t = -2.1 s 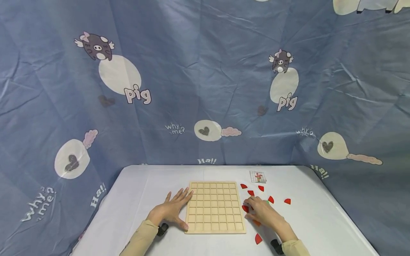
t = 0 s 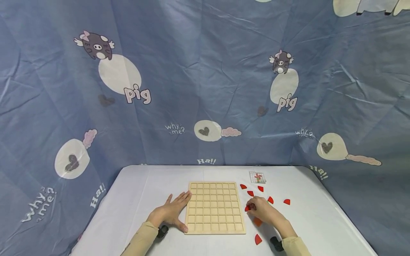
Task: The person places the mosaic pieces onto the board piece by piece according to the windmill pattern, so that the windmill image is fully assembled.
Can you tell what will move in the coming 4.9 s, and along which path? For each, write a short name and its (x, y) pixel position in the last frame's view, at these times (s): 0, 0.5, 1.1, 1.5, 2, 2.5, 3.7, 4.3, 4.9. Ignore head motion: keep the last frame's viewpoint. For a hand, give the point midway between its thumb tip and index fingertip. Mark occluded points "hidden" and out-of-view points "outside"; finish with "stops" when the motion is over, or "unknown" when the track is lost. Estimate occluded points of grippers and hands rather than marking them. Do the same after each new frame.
red quarter-circle mosaic piece: (248, 208) (247, 209) (247, 209) (243, 203) (228, 191) (219, 189) (213, 191) stops
right hand: (242, 210) (242, 209) (243, 208) (239, 203) (225, 191) (215, 189) (209, 192) stops

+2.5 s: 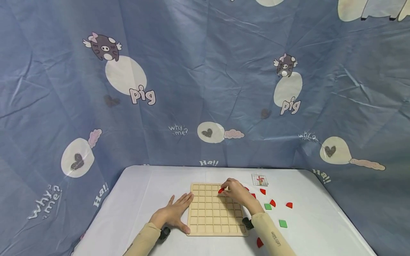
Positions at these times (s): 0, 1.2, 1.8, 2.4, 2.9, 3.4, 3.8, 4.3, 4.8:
right hand: (217, 190) (211, 193) (211, 193) (212, 190) (225, 190) (243, 190) (250, 195) stops

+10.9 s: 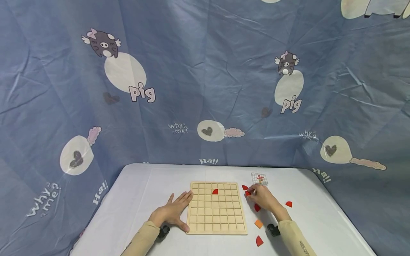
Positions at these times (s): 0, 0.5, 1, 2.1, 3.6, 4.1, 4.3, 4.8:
red quarter-circle mosaic piece: (248, 193) (229, 190) (219, 192) (215, 197) stops
right hand: (243, 195) (225, 191) (215, 193) (211, 197) (212, 196) (231, 184) (237, 183) (239, 186)

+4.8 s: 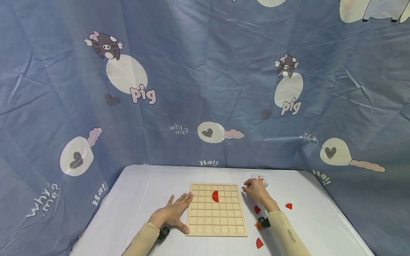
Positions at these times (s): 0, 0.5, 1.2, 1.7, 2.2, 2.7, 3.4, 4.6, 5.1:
red quarter-circle mosaic piece: (244, 189) (245, 189) (248, 194) (247, 194) (247, 194) (246, 193) (232, 193) (222, 199) (222, 199)
right hand: (239, 187) (240, 191) (244, 195) (244, 194) (244, 194) (243, 192) (227, 193) (218, 199) (218, 199)

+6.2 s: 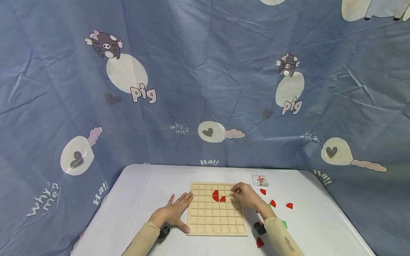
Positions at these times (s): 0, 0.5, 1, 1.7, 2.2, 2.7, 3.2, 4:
right hand: (227, 193) (252, 191) (260, 193) (259, 194) (257, 194) (256, 196) (253, 194) (253, 196)

